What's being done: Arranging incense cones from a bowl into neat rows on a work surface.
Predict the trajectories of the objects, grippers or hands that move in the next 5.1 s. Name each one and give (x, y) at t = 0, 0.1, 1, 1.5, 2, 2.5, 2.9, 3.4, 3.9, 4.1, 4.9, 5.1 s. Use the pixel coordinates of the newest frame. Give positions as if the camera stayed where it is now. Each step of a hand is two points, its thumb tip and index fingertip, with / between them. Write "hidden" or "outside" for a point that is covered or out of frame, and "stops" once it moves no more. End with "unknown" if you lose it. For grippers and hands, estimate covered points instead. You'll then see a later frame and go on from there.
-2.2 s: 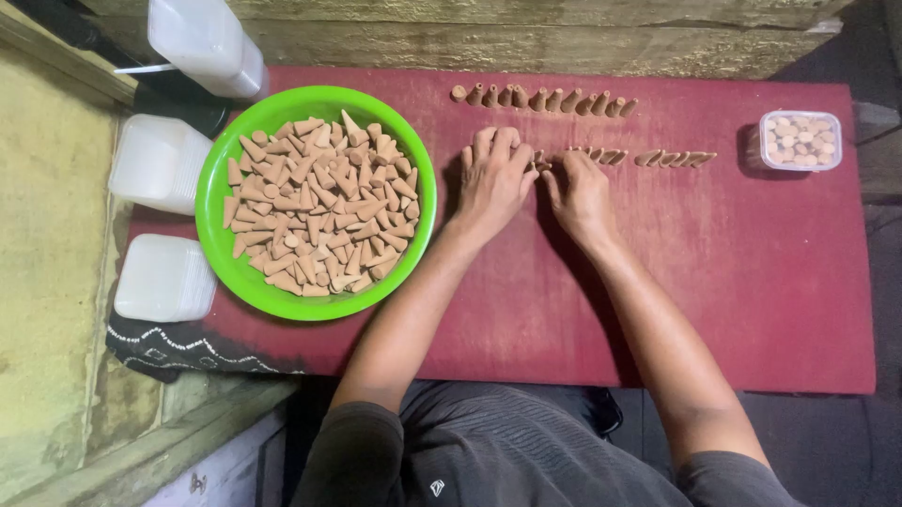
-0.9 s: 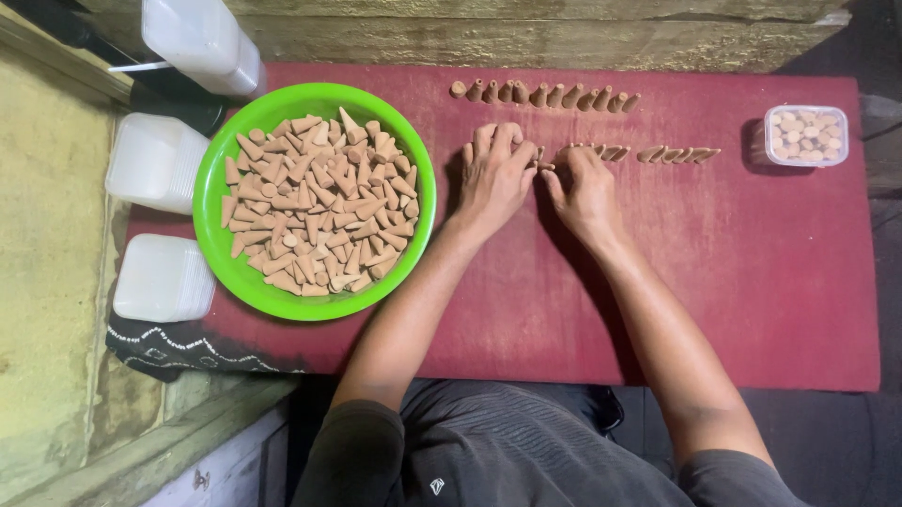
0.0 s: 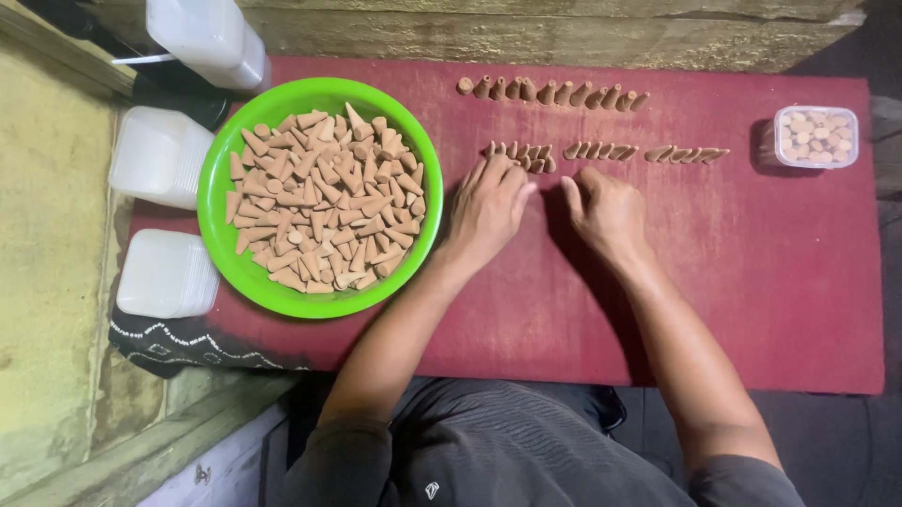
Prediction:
brown incense cone: hidden hidden hidden (391, 140) (368, 132) (372, 136) (371, 137) hidden hidden hidden hidden hidden
brown incense cone: hidden hidden hidden hidden (348, 143) (351, 143) (352, 145) (306, 122) (313, 129) (313, 131) (350, 156) (349, 158)
left hand: (532, 189)/(519, 191) (518, 218)/(503, 224) (315, 295)/(324, 274) (387, 210)/(377, 205) (341, 145)/(347, 128) (347, 143)/(355, 131) (345, 143)/(355, 129) (303, 124)/(301, 116) (315, 131)/(309, 125) (317, 135)/(310, 126) (341, 155)/(348, 144) (343, 158)/(349, 145)
right hand: (562, 187)/(579, 194) (566, 194)/(583, 210) (428, 185)/(432, 178) (410, 116)/(407, 112) (377, 137)/(363, 99) (380, 142)/(368, 100) (378, 145)/(366, 103) (380, 205)/(364, 181) (361, 218)/(352, 206) (357, 208)/(358, 197) (376, 150)/(366, 115) (378, 151)/(374, 118)

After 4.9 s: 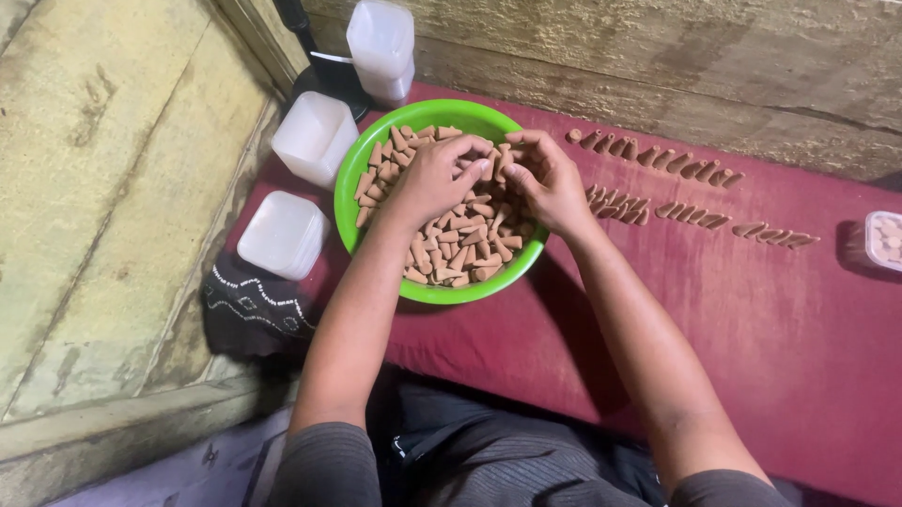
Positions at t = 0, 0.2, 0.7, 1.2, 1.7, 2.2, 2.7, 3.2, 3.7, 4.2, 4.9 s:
brown incense cone: (490, 163) (491, 165) (487, 154) (501, 296) (628, 281) (673, 215) (670, 218) (671, 218) (679, 220) (673, 220) (663, 223)
brown incense cone: (505, 161) (504, 162) (499, 160) (574, 285) (681, 290) (696, 224) (685, 219) (685, 219) (686, 223) stops
left hand: (484, 161)/(492, 153) (486, 163)/(494, 154) (481, 155)/(482, 146) (503, 296)/(502, 283) (625, 288)/(629, 277) (670, 224)/(671, 219) (663, 223)/(662, 217) (661, 226)/(665, 216) (671, 225)/(673, 220) (668, 220)/(667, 217) (671, 216)/(652, 215)
right hand: (508, 166)/(509, 135) (509, 168)/(513, 139) (500, 172)/(505, 149) (571, 291)/(569, 274) (689, 295)/(697, 286) (695, 237)/(700, 226) (681, 231)/(684, 222) (680, 232)/(684, 224) (686, 225)/(687, 223) (678, 227)/(683, 220) (696, 235)/(701, 231)

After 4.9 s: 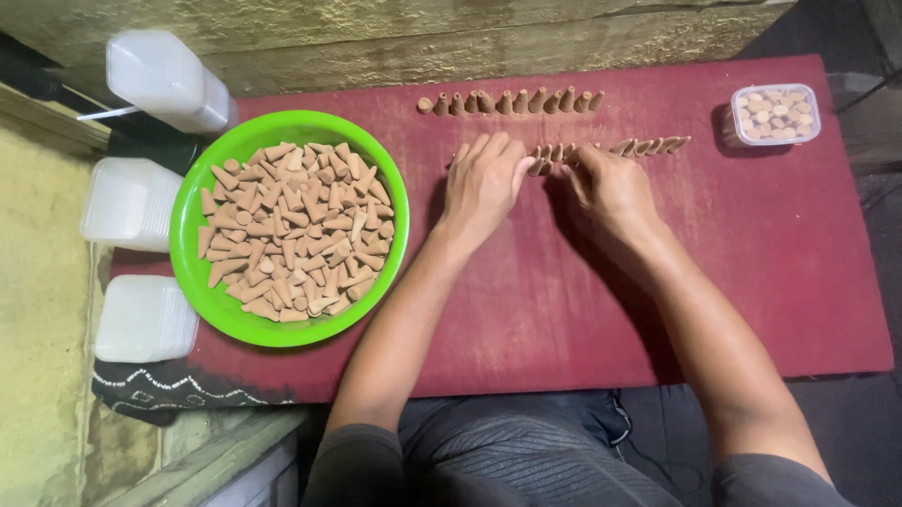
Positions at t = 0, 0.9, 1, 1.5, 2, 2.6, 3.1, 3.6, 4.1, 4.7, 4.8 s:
brown incense cone: hidden hidden hidden (313, 196) (323, 194) (324, 184) (328, 177) (321, 171) hidden hidden hidden
brown incense cone: hidden hidden hidden hidden (257, 232) (275, 188) (305, 185) (226, 188) (197, 219) (205, 227) (205, 227)
left hand: (531, 165)/(514, 169) (277, 312)/(286, 298) (247, 318)/(248, 300) (225, 285)/(205, 259) (255, 263)/(262, 258) (265, 183)/(266, 170) (298, 186)/(304, 169) (226, 190)/(229, 181) (196, 225)/(196, 212) stops
right hand: (563, 175)/(568, 169) (387, 202)/(370, 176) (385, 195)/(374, 169) (321, 205)/(323, 185) (324, 198)/(320, 183) (329, 184)/(315, 159) (334, 180)/(330, 150) (331, 179)/(325, 173) (289, 226)/(303, 225) (304, 224)/(315, 221) (304, 218)/(314, 215)

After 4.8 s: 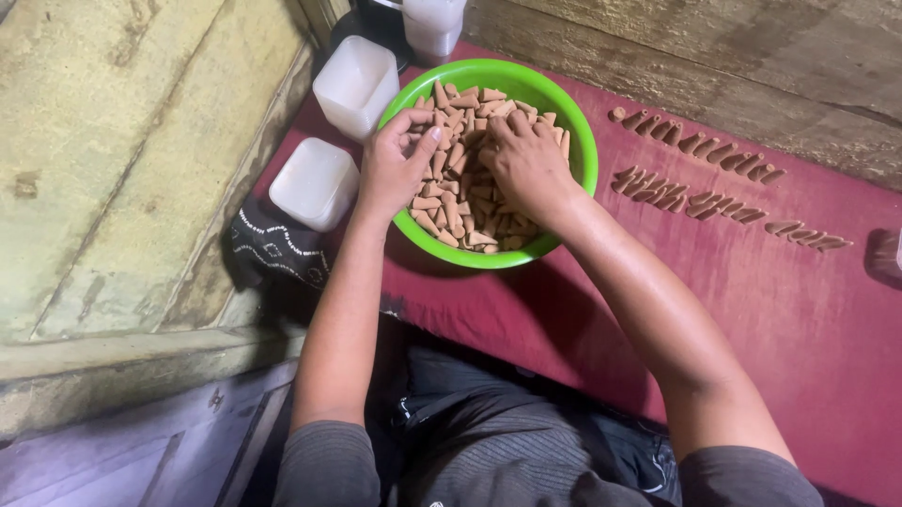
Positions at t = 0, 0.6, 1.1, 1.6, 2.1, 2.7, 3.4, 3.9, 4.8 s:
brown incense cone: (440, 128) (462, 152) (442, 132) (423, 126) (403, 121) (400, 119) (405, 118) (413, 116) (442, 135)
left hand: (436, 128)/(439, 117) (454, 147)/(465, 135) (441, 134)/(438, 127) (418, 123)/(419, 117) (392, 114)/(395, 110) (388, 110)/(391, 107) (398, 114)/(400, 111) (411, 118)/(413, 114) (437, 134)/(443, 120)
right hand: (491, 161)/(497, 163) (476, 157)/(475, 141) (498, 157)/(474, 147) (480, 168)/(484, 173) (454, 173)/(456, 128) (412, 169)/(420, 142) (527, 96)/(511, 87) (530, 109)/(528, 114) (455, 134)/(453, 124)

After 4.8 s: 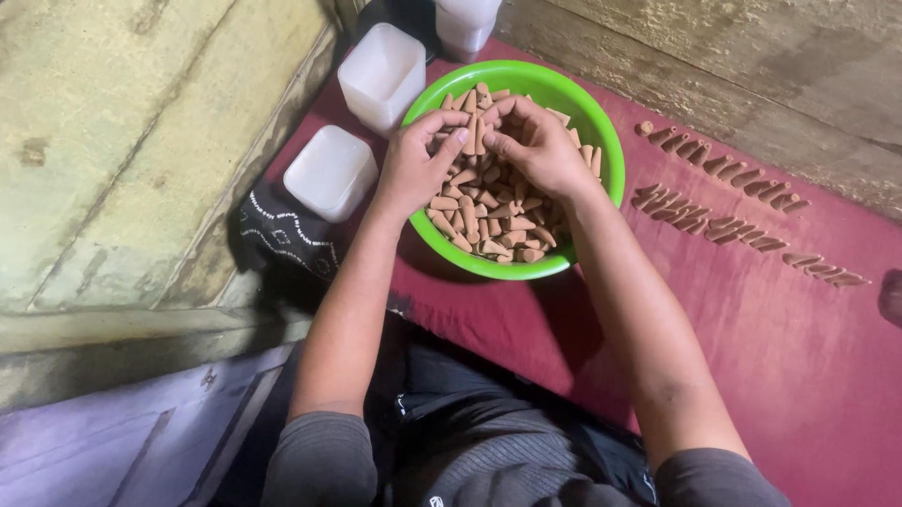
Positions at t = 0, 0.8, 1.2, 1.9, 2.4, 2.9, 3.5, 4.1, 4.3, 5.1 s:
brown incense cone: (469, 135) (425, 161) (560, 313) (727, 270) (746, 247) (734, 242) (745, 242) (734, 242) stops
brown incense cone: (481, 135) (522, 167) (650, 319) (759, 312) (762, 254) (748, 246) (764, 245) (755, 245) stops
left hand: (464, 134)/(472, 120) (422, 161)/(419, 152) (567, 314)/(567, 306) (733, 282)/(752, 270) (745, 246)/(753, 243) (732, 245)/(741, 241) (740, 246)/(752, 238) (723, 252)/(734, 243) (709, 263)/(719, 255) (505, 255)/(528, 257)
right hand: (482, 135)/(482, 125) (528, 178)/(524, 156) (651, 331)/(648, 315) (758, 319)/(768, 312) (766, 259)/(774, 252) (746, 256)/(752, 248) (757, 257)/(759, 247) (752, 252)/(765, 241) (755, 260)/(768, 251) (600, 203)/(605, 171)

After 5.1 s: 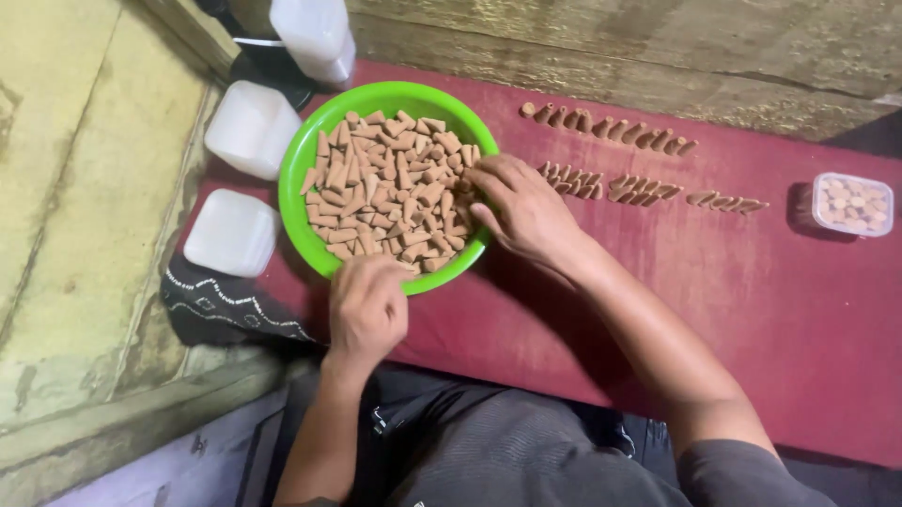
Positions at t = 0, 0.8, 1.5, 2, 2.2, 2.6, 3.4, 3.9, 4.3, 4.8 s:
brown incense cone: hidden hidden hidden (383, 101) (376, 108) (369, 121) (366, 122) (388, 129) (530, 260) (637, 292)
brown incense cone: hidden hidden hidden hidden hidden (360, 124) (360, 127) (338, 122) (439, 271) (565, 275)
left hand: (390, 279)/(411, 276) (341, 266)/(352, 229) (349, 147)/(337, 147) (368, 152)/(364, 136) (362, 136)/(362, 130) (348, 128)/(357, 115) (350, 131)/(357, 117) (338, 130)/(336, 110) (441, 277)/(443, 261) (561, 280)/(567, 273)
right hand: (472, 205)/(468, 174) (390, 152)/(393, 130) (382, 119)/(386, 110) (386, 108)/(387, 101) (381, 113)/(375, 96) (371, 123)/(366, 109) (366, 126)/(363, 112) (391, 133)/(381, 113) (533, 266)/(531, 262) (634, 297)/(633, 284)

